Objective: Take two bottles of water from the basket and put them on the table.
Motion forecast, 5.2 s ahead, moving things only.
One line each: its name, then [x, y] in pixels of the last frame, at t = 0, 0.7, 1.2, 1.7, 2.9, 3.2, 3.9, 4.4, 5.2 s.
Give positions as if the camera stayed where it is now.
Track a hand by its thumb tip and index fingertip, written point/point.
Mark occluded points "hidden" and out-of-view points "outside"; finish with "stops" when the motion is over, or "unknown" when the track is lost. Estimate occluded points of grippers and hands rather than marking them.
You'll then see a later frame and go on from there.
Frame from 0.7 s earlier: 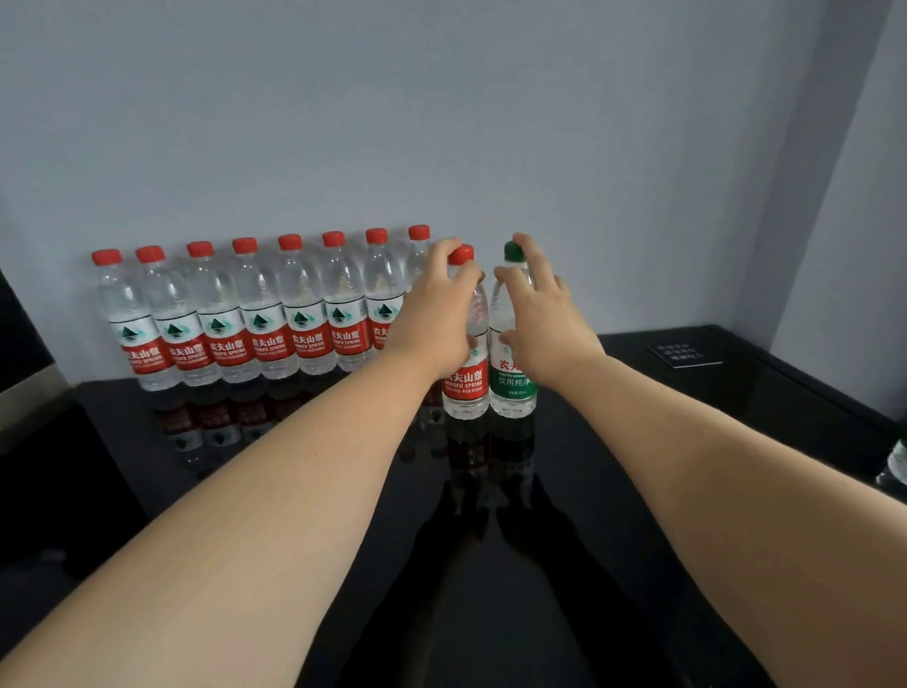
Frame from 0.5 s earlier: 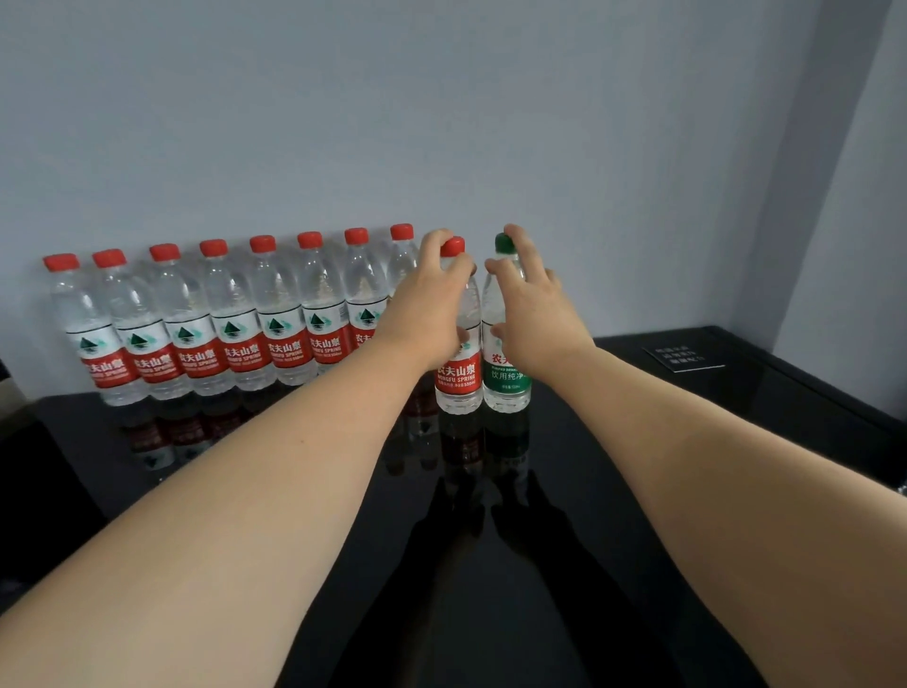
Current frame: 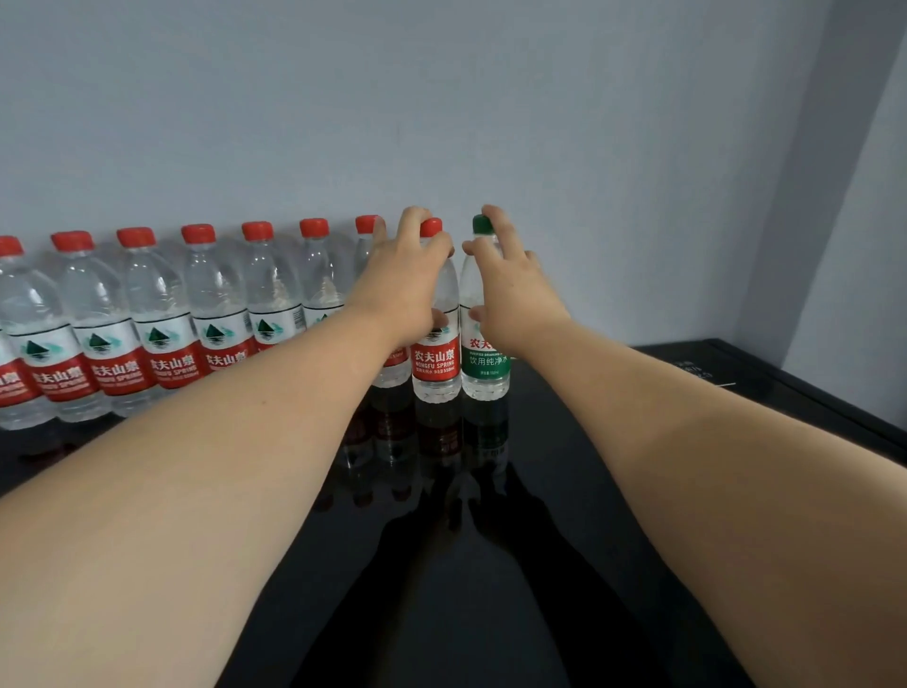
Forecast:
green-capped water bottle with green label: [485, 312] [475, 302] [472, 299] [478, 292] stops
green-capped water bottle with green label: hidden hidden hidden hidden outside outside outside outside [733, 489]
left hand: [443, 319]/[442, 252] [433, 306]/[435, 242] [432, 301]/[436, 240] [428, 294]/[418, 193] unknown
right hand: [485, 312]/[470, 243] [470, 301]/[459, 241] [465, 298]/[457, 241] [480, 257]/[485, 198] unknown

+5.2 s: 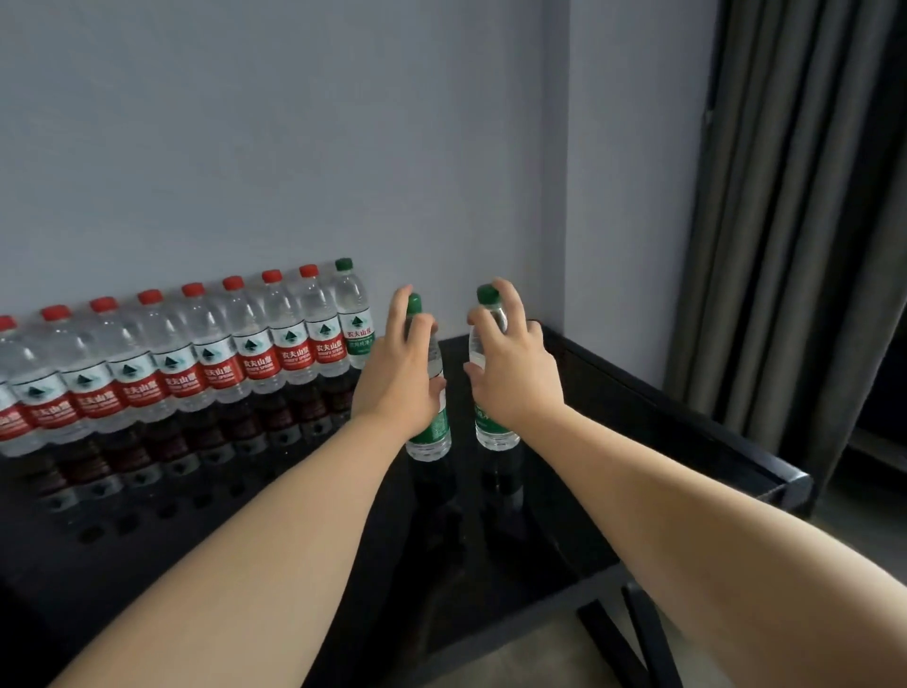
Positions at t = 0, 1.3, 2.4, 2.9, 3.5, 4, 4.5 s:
green-capped water bottle with green label: [424, 380] [378, 392] [388, 356] [391, 330] [393, 311] [388, 308] [387, 307]
green-capped water bottle with green label: [495, 370] [434, 381] [427, 350] [424, 323] [423, 307] [416, 303] [414, 301]
left hand: [441, 380]/[427, 333] [376, 391]/[376, 324] [375, 356]/[386, 302] [380, 330]/[390, 284] [393, 312]/[393, 270] [384, 306]/[389, 267] [379, 304]/[387, 264]
right hand: [471, 365]/[474, 323] [442, 383]/[414, 321] [438, 350]/[415, 317] [434, 322]/[408, 284] [432, 304]/[410, 272] [423, 301]/[401, 272] [418, 302]/[402, 270]

